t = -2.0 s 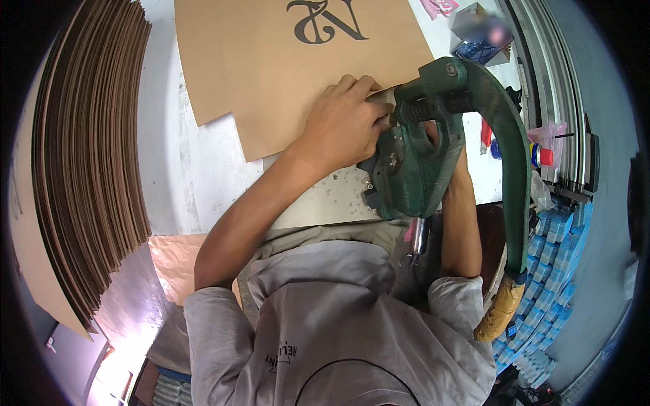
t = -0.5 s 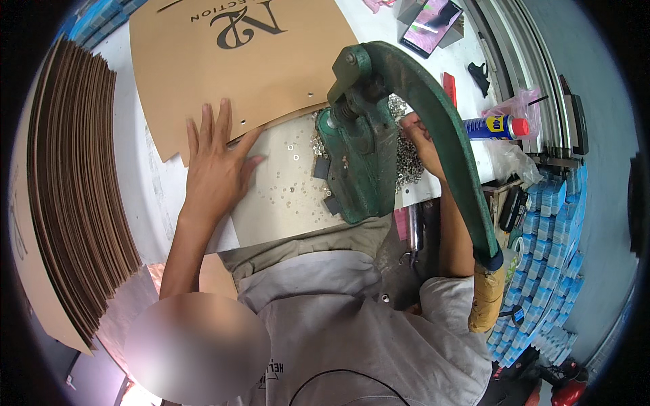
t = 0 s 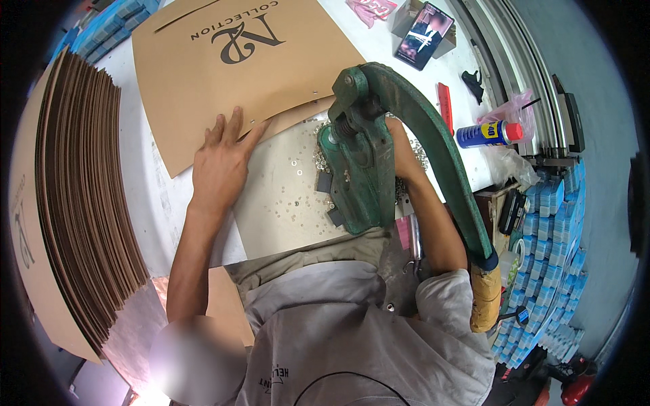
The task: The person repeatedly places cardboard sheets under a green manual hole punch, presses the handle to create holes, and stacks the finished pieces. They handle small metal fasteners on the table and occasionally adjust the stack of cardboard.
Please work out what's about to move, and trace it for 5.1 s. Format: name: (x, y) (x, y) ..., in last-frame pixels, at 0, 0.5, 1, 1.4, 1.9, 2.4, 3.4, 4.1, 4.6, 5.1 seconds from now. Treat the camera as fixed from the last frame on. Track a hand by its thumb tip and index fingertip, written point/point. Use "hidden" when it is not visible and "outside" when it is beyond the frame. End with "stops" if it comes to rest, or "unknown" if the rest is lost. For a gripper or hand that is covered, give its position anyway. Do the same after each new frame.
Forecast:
brown printed paper bag: (244, 66) (250, 70) (300, 70) (301, 76) (294, 77) (301, 55) hidden (23, 237) (30, 240) (27, 247)
green hand press with yellow-taped lever: (439, 142) (439, 142) (439, 142) (439, 142) (423, 152) (436, 157) stops
left hand: (235, 146)/(260, 119) (253, 139)/(271, 116) (322, 139)/(327, 120) (331, 147)/(328, 133) (335, 144)/(328, 132) (325, 135)/(321, 123) unknown
right hand: (356, 145)/(354, 128) (351, 146)/(352, 118) (372, 122)/(364, 119) (364, 136)/(361, 137) (494, 261)/(483, 213) (538, 169)/(501, 125) (405, 71)/(412, 64) (408, 69)/(408, 66) (403, 70)/(400, 68) (401, 69)/(399, 69)

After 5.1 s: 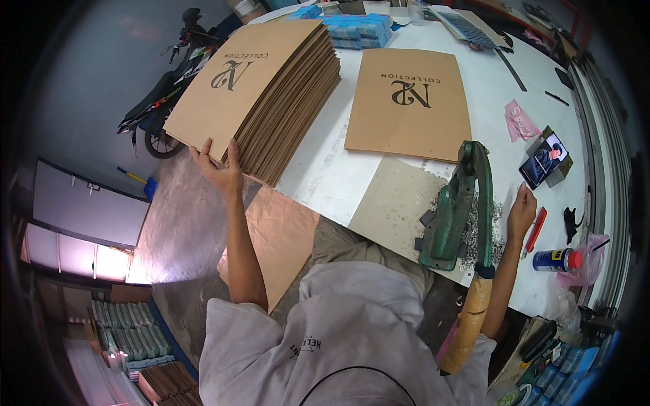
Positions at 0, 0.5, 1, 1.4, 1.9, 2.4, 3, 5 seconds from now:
brown printed paper bag: (234, 86) (252, 82) stops
brown printed paper bag: (408, 104) (408, 104) (408, 104) (408, 104) (408, 104) (408, 104) (408, 104) (422, 143)
left hand: (233, 142)/(207, 138) (224, 146)/(190, 154) (213, 151)/(189, 153) (207, 165)/(190, 161) (352, 185)/(337, 156) (367, 210)/(366, 181) (363, 202)/(364, 183) (449, 206)/(452, 195)
right hand: (522, 186)/(523, 187) (515, 186)/(517, 184) (515, 189)/(517, 191) (519, 196)/(521, 193) (494, 233)/(502, 221) (489, 232)/(495, 227) (485, 223)/(491, 219) (473, 212)/(472, 209)

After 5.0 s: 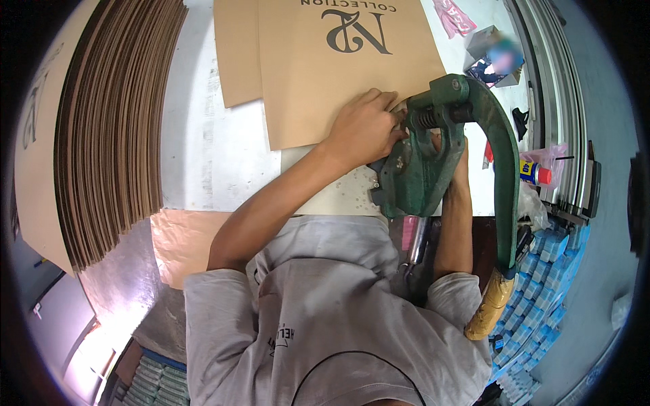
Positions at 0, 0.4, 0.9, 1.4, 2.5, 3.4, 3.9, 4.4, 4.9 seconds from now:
brown printed paper bag: (340, 59) (339, 60) (332, 34) (331, 24) (396, 50) (387, 56) (386, 58) (394, 53) (384, 28)
green hand press with yellow-taped lever: (502, 142) (504, 147) (505, 153) (505, 153) (505, 153) (505, 153) (505, 153) (490, 153) (498, 155)
left hand: (398, 134)/(397, 119) (395, 130)/(393, 117) (360, 110)/(379, 91) (314, 105)/(340, 85) (393, 132)/(396, 119) (396, 124)/(396, 111) (398, 132)/(395, 119) (392, 130)/(389, 117) (369, 95)/(371, 87)
right hand: (426, 132)/(422, 129) (498, 230)/(515, 185) (487, 142)/(487, 127) (419, 125)/(424, 109) (424, 127)/(419, 120) (426, 115)/(418, 114) (423, 123)/(417, 123) (452, 257)/(478, 199) (518, 187)/(507, 151)

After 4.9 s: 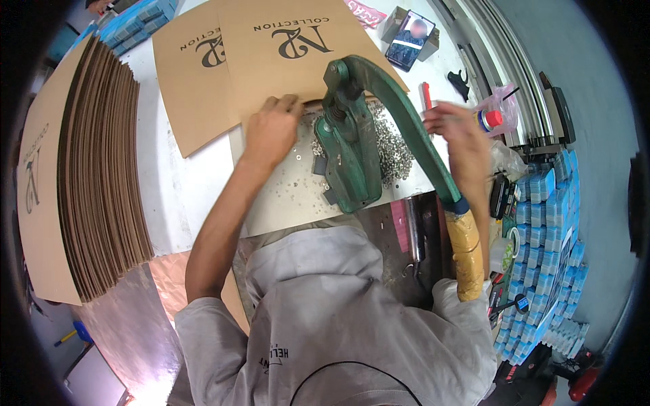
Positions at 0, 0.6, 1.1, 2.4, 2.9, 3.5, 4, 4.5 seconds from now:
brown printed paper bag: (295, 53) (229, 60) (247, 71) (264, 103) (261, 92) (259, 82) (293, 75) (311, 78)
green hand press with yellow-taped lever: (408, 122) (408, 122) (408, 122) (408, 122) (380, 113) (388, 99) stops
left hand: (296, 114)/(297, 107) (254, 96)/(256, 100) (282, 115)/(279, 95) (327, 135)/(322, 124) (312, 128)/(316, 114) (266, 141)/(281, 116) (291, 128)/(304, 112) (330, 136)/(326, 125)
right hand: (446, 132)/(426, 107) (387, 137)/(386, 130) (336, 131)/(339, 115) (407, 144)/(404, 127) (424, 246)/(402, 170) (380, 110)/(381, 106) (349, 118)/(345, 114) (397, 120)/(393, 109)

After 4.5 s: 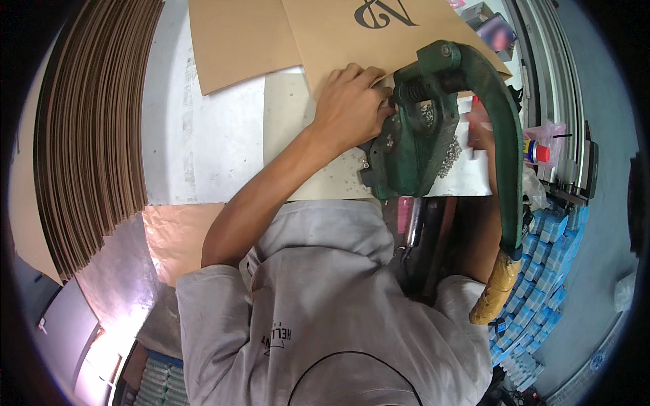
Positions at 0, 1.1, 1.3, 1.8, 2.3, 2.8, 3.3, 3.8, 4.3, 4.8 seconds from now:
brown printed paper bag: (371, 36) (41, 112) hidden hidden hidden hidden hidden hidden hidden hidden
brown printed paper bag: (242, 43) (242, 43) (242, 43) (242, 43) outside (320, 22) (333, 35) (321, 47) (318, 20) (332, 25)
green hand press with yellow-taped lever: (505, 117) (505, 117) (505, 117) (505, 117) (505, 117) (505, 117) (505, 117) (482, 122) (499, 122) (499, 122)
right hand: (464, 120)/(461, 105) (434, 124)/(434, 120) (431, 122)/(432, 118) (405, 115)/(407, 96) (411, 99)/(408, 95) (416, 86)/(406, 79) (459, 109)/(459, 101) (410, 269)/(423, 191) (441, 92)/(441, 84) (396, 108)/(398, 96)

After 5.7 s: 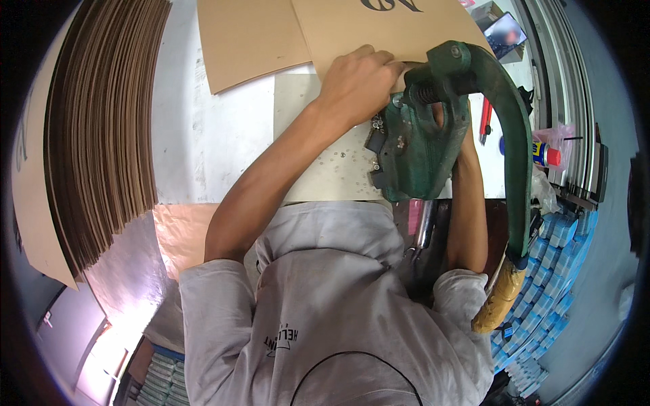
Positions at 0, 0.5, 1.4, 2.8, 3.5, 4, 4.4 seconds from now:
brown printed paper bag: (381, 28) (381, 39) (385, 10) (319, 21) (328, 40) (328, 45) (331, 46)
left hand: (375, 81)/(397, 63) (394, 108)/(394, 93) (357, 77)/(361, 69) (345, 72)/(359, 58) (388, 107)/(393, 93) (396, 112)/(392, 98) (399, 111)/(397, 96)
right hand: (425, 100)/(423, 89) (427, 112)/(426, 105) (516, 179)/(515, 146) (410, 117)/(416, 92) (435, 99)/(424, 90) (424, 107)/(415, 104) (439, 111)/(434, 108)

